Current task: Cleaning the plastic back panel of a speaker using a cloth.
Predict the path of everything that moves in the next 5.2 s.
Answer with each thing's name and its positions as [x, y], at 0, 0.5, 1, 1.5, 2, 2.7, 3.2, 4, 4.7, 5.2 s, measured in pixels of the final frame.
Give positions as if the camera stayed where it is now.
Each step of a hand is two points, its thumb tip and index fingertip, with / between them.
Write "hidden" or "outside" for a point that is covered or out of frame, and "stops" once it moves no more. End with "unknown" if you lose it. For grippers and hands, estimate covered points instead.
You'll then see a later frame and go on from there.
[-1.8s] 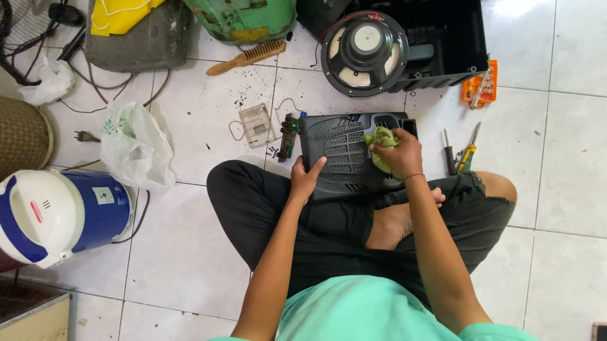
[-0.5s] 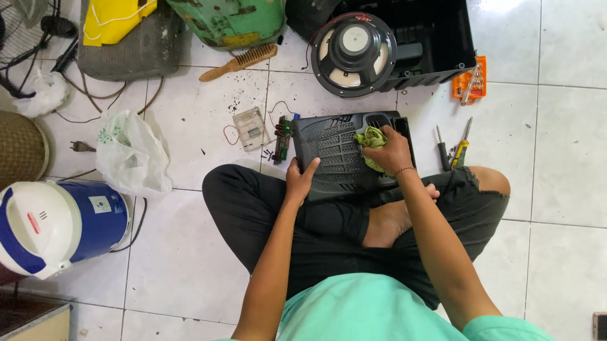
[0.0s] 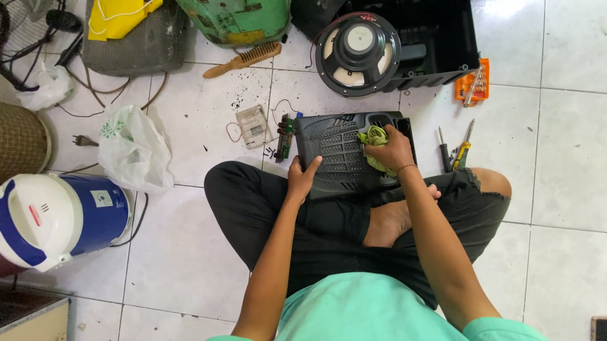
green cloth: [376, 146] [376, 145] [305, 148] [298, 130] [310, 155] [341, 112] [391, 129] [378, 139] [340, 173] [384, 147]
left hand: [319, 158]/[311, 162] [319, 157]/[311, 163] [324, 163]/[312, 163] [326, 163]/[312, 164] [327, 164]/[311, 162] [330, 166]/[312, 165] stops
right hand: [366, 148]/[379, 136] [366, 149]/[379, 137] [306, 149]/[306, 142] [298, 132]/[298, 124] [308, 160]/[307, 151] [338, 111]/[345, 101] [391, 132]/[401, 118] [375, 159]/[376, 139] [334, 189]/[334, 173] [378, 155]/[385, 142]

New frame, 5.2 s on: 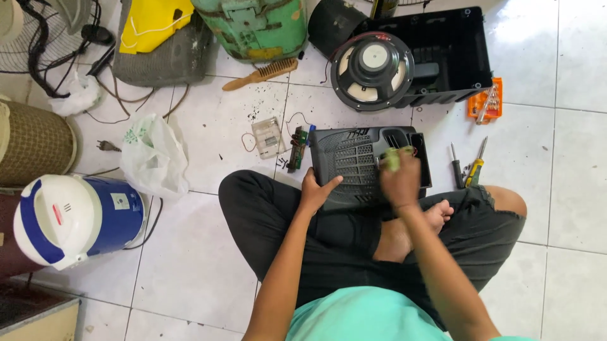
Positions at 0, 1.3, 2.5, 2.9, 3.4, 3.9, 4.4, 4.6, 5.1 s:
black plastic speaker panel: [367, 167] [392, 153] stops
green cloth: [394, 159] [443, 178] [396, 150] [389, 164] [396, 169] [379, 168] [375, 170] [378, 176] [370, 171]
small silver speaker part: hidden hidden [351, 156] [369, 171] [355, 168] [354, 170] stops
left hand: [341, 176]/[326, 174] [322, 147]/[319, 147] [348, 161]/[347, 159] [371, 170]/[370, 166] [353, 172]/[351, 167] [367, 172]/[362, 162] [363, 174]/[359, 164] [349, 170]/[349, 161] [353, 166]/[355, 159]
right hand: [387, 167]/[394, 154] [446, 169]/[454, 162] [392, 161]/[415, 131] [375, 168]/[387, 153] [395, 172]/[398, 163] [373, 182]/[371, 165] [375, 188]/[366, 173] [381, 190]/[371, 175] [367, 187]/[363, 169]

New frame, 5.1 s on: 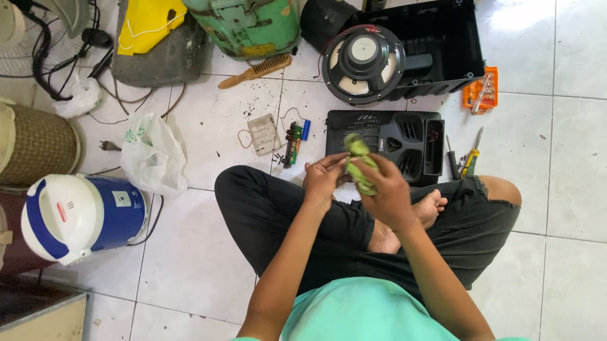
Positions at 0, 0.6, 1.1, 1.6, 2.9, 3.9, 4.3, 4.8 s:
green cloth: [360, 163] [363, 158] [372, 155] [362, 162] [371, 161] [386, 163] [381, 169] [381, 168]
small silver speaker part: [344, 165] [346, 166] [348, 167] [346, 164] [355, 173] [367, 174] [363, 176] [359, 178]
left hand: [346, 160]/[347, 153] [338, 160]/[345, 158] [342, 164]/[343, 160] [340, 164]/[339, 162] [355, 177]/[352, 172] [363, 175]/[362, 169] [372, 179]/[372, 178] [359, 179]/[358, 173]
right hand: [358, 179]/[353, 161] [360, 178]/[351, 167] [372, 166]/[366, 148] [360, 167]/[362, 154] [366, 169]/[380, 144] [378, 164]/[393, 148] [370, 174]/[388, 153] [375, 174]/[390, 152]

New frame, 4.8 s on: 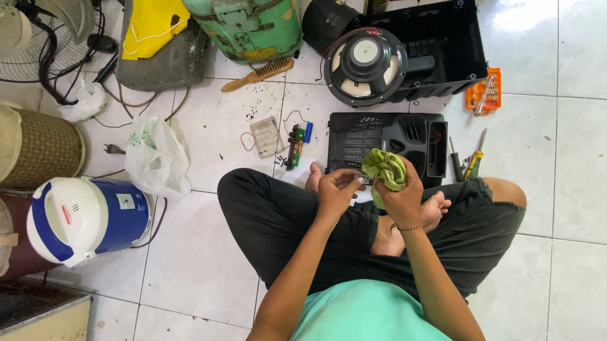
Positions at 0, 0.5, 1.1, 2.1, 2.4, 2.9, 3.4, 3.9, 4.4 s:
green cloth: [383, 170] [386, 162] [373, 167] [367, 166] [368, 175] [372, 159] [376, 164] [373, 172] [367, 179]
small silver speaker part: [361, 180] [357, 174] [362, 178] [352, 166] [358, 170] [356, 168] [361, 164] stops
left hand: [361, 181]/[360, 175] [355, 176]/[356, 171] [359, 180]/[359, 175] [356, 173]/[353, 173] [362, 178]/[356, 166] [356, 169]/[352, 162] [365, 171]/[361, 164] [363, 169]/[360, 159] [361, 170]/[356, 160]
right hand: [377, 177]/[392, 155] [386, 170]/[403, 148] [365, 174]/[381, 147] [356, 175]/[356, 163] [364, 181]/[360, 169] [363, 178]/[357, 171] [365, 179]/[363, 165] [363, 183]/[362, 166] [358, 185]/[359, 160]

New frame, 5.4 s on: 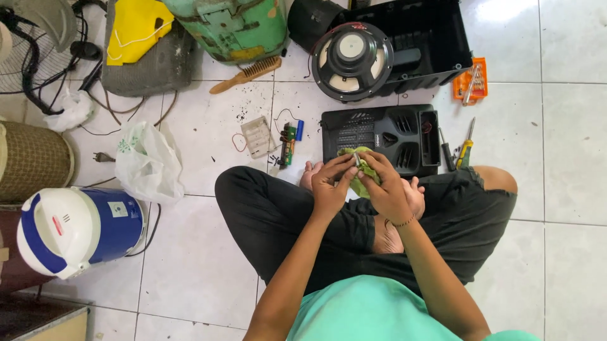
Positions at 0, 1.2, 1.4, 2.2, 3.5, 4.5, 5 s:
green cloth: [361, 170] [376, 169] [375, 166] [382, 176] [391, 175] [357, 161] [357, 158]
left hand: [356, 168]/[354, 158] [364, 176]/[355, 163] [359, 175]/[357, 155] [277, 136]/[275, 132] [262, 144]/[263, 142] [343, 155]/[356, 155] [359, 180]/[353, 154]
right hand: [358, 173]/[359, 153] [369, 168]/[372, 156] [370, 170]/[384, 147] [385, 170]/[388, 158] [428, 172]/[402, 157] [358, 180]/[363, 153] [359, 165]/[360, 146]

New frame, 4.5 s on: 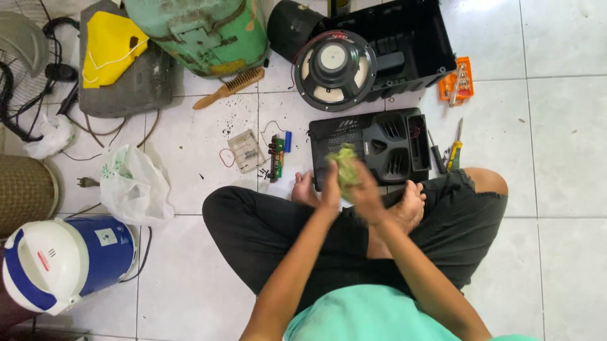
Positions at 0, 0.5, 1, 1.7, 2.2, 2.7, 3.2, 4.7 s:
black plastic speaker panel: [370, 149] [370, 149] [366, 151] [358, 155] [361, 150] [360, 150] [358, 153] [365, 178]
green cloth: [345, 169] [345, 166] [429, 148] [426, 149] [457, 135] [451, 111] [436, 120] [449, 168]
left hand: [331, 164]/[344, 161] [348, 187]/[341, 162] [328, 164]/[307, 158] [327, 156]/[313, 165] [330, 174]/[311, 169] [331, 176]/[311, 169] [328, 176]/[310, 170] [290, 179]/[277, 170]
right hand: [347, 187]/[350, 160] [346, 174]/[346, 155] [425, 145]/[442, 133] [420, 148]/[435, 135] [455, 130]/[469, 122] [446, 112]/[453, 97] [442, 132]/[436, 118] [448, 169]/[455, 162]

